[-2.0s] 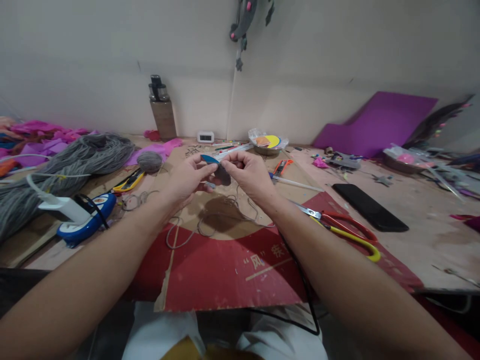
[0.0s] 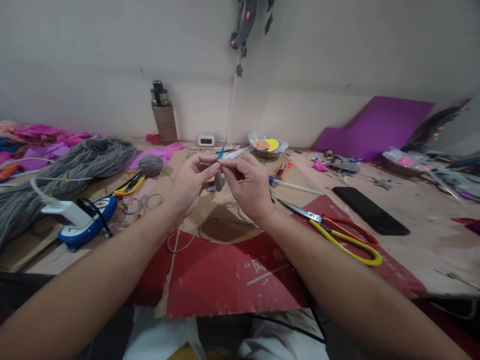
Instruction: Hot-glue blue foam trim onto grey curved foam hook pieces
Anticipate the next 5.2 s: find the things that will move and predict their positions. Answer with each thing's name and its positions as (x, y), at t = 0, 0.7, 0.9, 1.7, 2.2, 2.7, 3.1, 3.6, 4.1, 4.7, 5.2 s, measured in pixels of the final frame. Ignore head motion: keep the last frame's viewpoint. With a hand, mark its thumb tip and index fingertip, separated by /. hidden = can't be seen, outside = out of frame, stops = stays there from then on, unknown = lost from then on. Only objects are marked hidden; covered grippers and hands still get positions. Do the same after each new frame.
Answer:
grey crescent piece with blue tip: (220, 176) (218, 176) (218, 177) (219, 181) (222, 178) (222, 178) (222, 178) (222, 178) (202, 157) (172, 139) (184, 148)
blue hot glue gun: (271, 181) (271, 181) (271, 181) (271, 181) (271, 181) (271, 181) (271, 181) (271, 181) (271, 181) (271, 181) (262, 171)
left hand: (223, 164)/(213, 164) (217, 158)/(209, 164) (216, 158)/(208, 165) (216, 163)/(212, 169) (222, 160)/(218, 167) (221, 159)/(219, 166) (220, 161)/(219, 164) (220, 159)/(218, 165) (199, 147)/(198, 152) (152, 129)/(151, 134) (173, 131)/(172, 138)
right hand: (225, 167)/(216, 167) (223, 170)/(212, 165) (222, 171)/(212, 166) (225, 166)/(233, 166) (225, 165)/(228, 166) (226, 164)/(223, 166) (225, 165)/(222, 168) (229, 163)/(233, 164) (218, 172)/(215, 175) (243, 186)/(238, 197) (261, 176)/(261, 177)

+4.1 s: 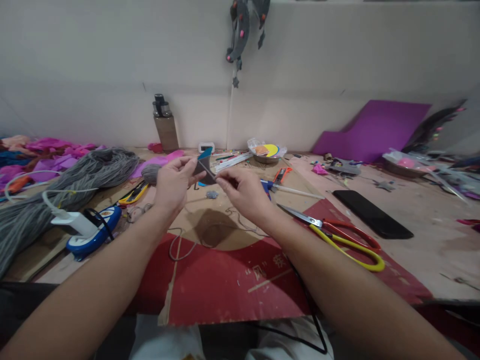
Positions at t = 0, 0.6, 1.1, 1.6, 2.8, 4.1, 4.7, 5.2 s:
grey crescent piece with blue tip: (203, 166) (174, 150) (185, 158) (201, 171) (213, 178) stops
blue hot glue gun: (266, 187) (266, 187) (261, 177) (249, 161) (242, 169) (243, 169) (246, 167) (247, 166)
left hand: (199, 157)/(198, 161) (155, 141)/(154, 146) (174, 143)/(173, 149) (196, 156)/(193, 162) (204, 163)/(202, 167) stops
right hand: (218, 180)/(215, 184) (242, 194)/(238, 204) (261, 182)/(262, 182) (246, 178)/(251, 164) (240, 186)/(241, 169) (241, 185)/(241, 167) (242, 184)/(243, 167) (244, 183)/(245, 168)

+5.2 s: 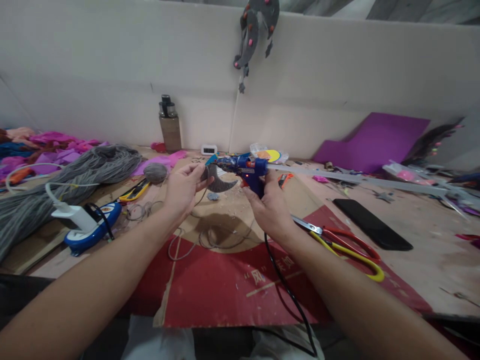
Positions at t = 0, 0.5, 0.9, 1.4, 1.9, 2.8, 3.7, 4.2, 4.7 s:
grey crescent piece with blue tip: (215, 181) (214, 180) (214, 180) (212, 179) (209, 172) (218, 180) (222, 182) stops
blue hot glue gun: (251, 169) (253, 167) (254, 167) (258, 165) (258, 191) (274, 193) stops
left hand: (206, 164)/(206, 168) (207, 163)/(206, 168) (207, 162)/(206, 167) (205, 160)/(203, 166) (204, 160)/(205, 163) (214, 165)/(212, 169) (214, 166)/(215, 169) (219, 169)/(217, 169) (221, 171)/(222, 170)
right hand: (246, 186)/(248, 171) (248, 186)/(251, 167) (248, 185)/(253, 164) (251, 181)/(256, 165) (257, 179)/(261, 184) (229, 163)/(231, 168) (231, 161)/(233, 170) (226, 162)/(231, 171) (224, 163)/(227, 173)

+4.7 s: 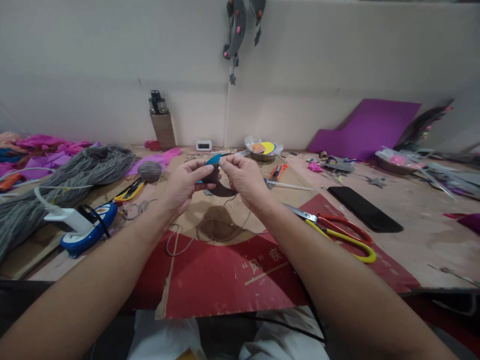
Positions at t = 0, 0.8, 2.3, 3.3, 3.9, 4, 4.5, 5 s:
grey crescent piece with blue tip: (215, 178) (208, 182) (206, 178) (224, 185) (211, 175) (211, 174) (213, 180) (212, 182)
blue hot glue gun: (256, 185) (256, 185) (256, 185) (256, 185) (256, 185) (256, 185) (256, 185) (251, 175)
left hand: (214, 166)/(216, 165) (209, 168)/(210, 171) (202, 162)/(202, 157) (212, 167)/(214, 170) (205, 164)/(205, 171) (203, 165)/(203, 171) (201, 167)/(201, 173) (202, 170)/(200, 177)
right hand: (217, 157)/(221, 167) (213, 166)/(214, 170) (209, 169)/(211, 161) (219, 171)/(218, 174) (212, 189)/(208, 177) (210, 192)/(209, 180) (261, 173)/(265, 179) unknown

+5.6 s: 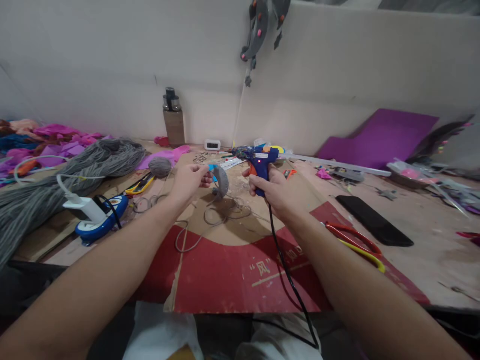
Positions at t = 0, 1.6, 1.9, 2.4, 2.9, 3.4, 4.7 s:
grey crescent piece with blue tip: (222, 179) (223, 180) (223, 180) (223, 179) (225, 179) (228, 179) (230, 186)
blue hot glue gun: (259, 160) (250, 170) (252, 170) (253, 169) (255, 168) (269, 177) (279, 188)
left hand: (211, 166)/(212, 174) (214, 168)/(214, 175) (213, 167)/(215, 174) (213, 167)/(215, 174) (214, 167)/(214, 175) (213, 165)/(214, 171) (222, 171)/(218, 176)
right hand: (249, 176)/(251, 169) (241, 185)/(242, 182) (242, 184)/(242, 178) (244, 183)/(249, 185) (246, 181)/(251, 183) (263, 182)/(272, 183) (230, 169)/(231, 172)

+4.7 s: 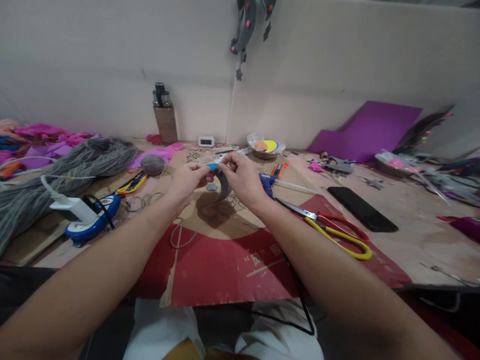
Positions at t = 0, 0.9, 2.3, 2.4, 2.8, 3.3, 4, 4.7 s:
left hand: (214, 167)/(211, 172) (217, 168)/(217, 171) (221, 169)/(212, 157) (220, 169)/(212, 157) (220, 168)/(214, 159) (219, 166)/(211, 157) (217, 165)/(210, 156) (218, 167)/(216, 168)
right hand: (222, 164)/(223, 167) (228, 159)/(232, 167) (224, 161)/(226, 169) (223, 162)/(225, 171) stops

